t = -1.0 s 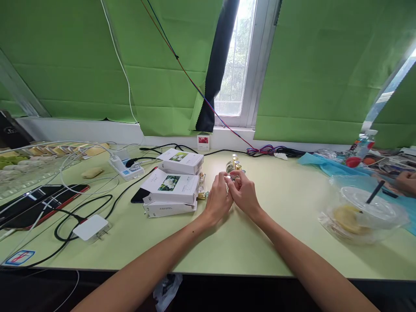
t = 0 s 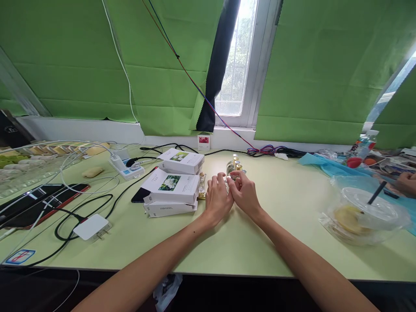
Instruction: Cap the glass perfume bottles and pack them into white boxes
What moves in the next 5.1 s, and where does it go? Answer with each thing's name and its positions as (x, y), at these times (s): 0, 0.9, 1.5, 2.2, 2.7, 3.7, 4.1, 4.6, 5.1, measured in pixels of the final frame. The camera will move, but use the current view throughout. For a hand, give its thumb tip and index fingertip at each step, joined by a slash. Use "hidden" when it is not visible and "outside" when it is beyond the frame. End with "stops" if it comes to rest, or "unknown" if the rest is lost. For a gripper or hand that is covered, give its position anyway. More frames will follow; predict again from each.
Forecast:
left hand: (230, 182)/(227, 178) (231, 183)/(228, 179) (230, 183)/(228, 180) (230, 183)/(229, 182) (230, 179)/(227, 177) (221, 174)/(224, 181) (218, 173)/(223, 178) (218, 175)/(224, 181) (215, 176)/(222, 181)

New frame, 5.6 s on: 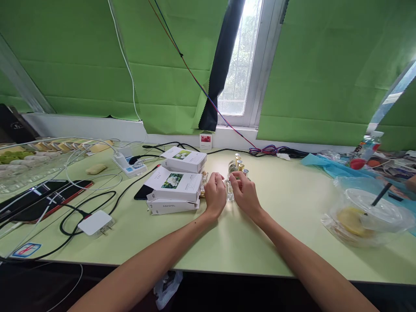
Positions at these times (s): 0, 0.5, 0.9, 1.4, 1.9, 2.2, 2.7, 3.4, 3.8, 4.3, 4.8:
left hand: (218, 176)/(224, 182) (218, 171)/(224, 179) (217, 167)/(226, 177) (215, 166)/(224, 176) (221, 169)/(227, 180) (226, 173)/(230, 183) (221, 172)/(229, 183) (221, 173)/(231, 184) (221, 172)/(229, 182) (222, 172)/(230, 181) (230, 173)/(235, 186)
right hand: (230, 176)/(229, 180) (230, 176)/(228, 180) (231, 176)/(230, 176) (226, 189)/(224, 187) (222, 199)/(228, 199) (223, 199)/(230, 199) (224, 198)/(231, 198) (225, 198)/(231, 197) (225, 198)/(232, 197) (225, 199)/(231, 198) (227, 200)/(226, 198)

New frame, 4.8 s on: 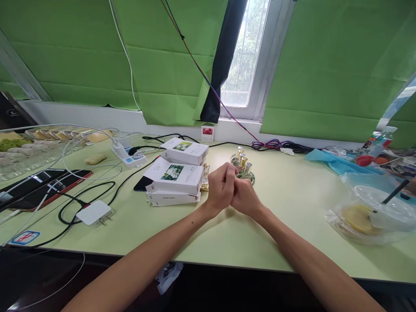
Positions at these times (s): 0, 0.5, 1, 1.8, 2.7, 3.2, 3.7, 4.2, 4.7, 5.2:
small perfume vial: hidden hidden (231, 171) (231, 169) (235, 164) (238, 165) (237, 167) stops
left hand: (232, 166)/(237, 179) (228, 166)/(235, 177) (223, 163)/(231, 172) (219, 162)/(227, 167) (228, 166)/(235, 166) (235, 177)/(233, 166) (237, 176)/(233, 168) (236, 176)/(234, 169) stops
right hand: (228, 194)/(227, 192) (226, 191)/(226, 189) (228, 182)/(222, 179) (232, 173)/(232, 169) (236, 169)/(238, 163) (238, 168)/(239, 160) (236, 170)/(237, 166) (233, 171)/(233, 168) (233, 171)/(231, 171) (233, 171)/(231, 172)

